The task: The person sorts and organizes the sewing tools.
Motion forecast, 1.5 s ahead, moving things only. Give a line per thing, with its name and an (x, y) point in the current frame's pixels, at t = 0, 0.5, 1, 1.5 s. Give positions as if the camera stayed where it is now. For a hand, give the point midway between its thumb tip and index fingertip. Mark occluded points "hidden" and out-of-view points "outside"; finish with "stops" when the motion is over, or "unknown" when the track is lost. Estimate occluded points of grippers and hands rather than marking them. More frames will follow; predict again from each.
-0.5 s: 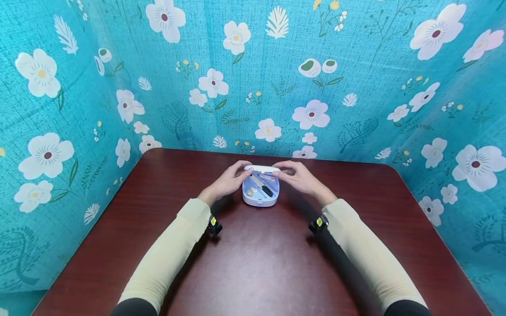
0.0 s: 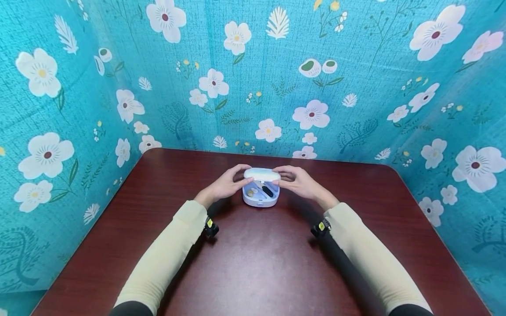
white hinged sewing box lid: (262, 174) (261, 179) (261, 184) (261, 185)
right hand: (277, 178) (277, 183) (276, 189) (276, 189)

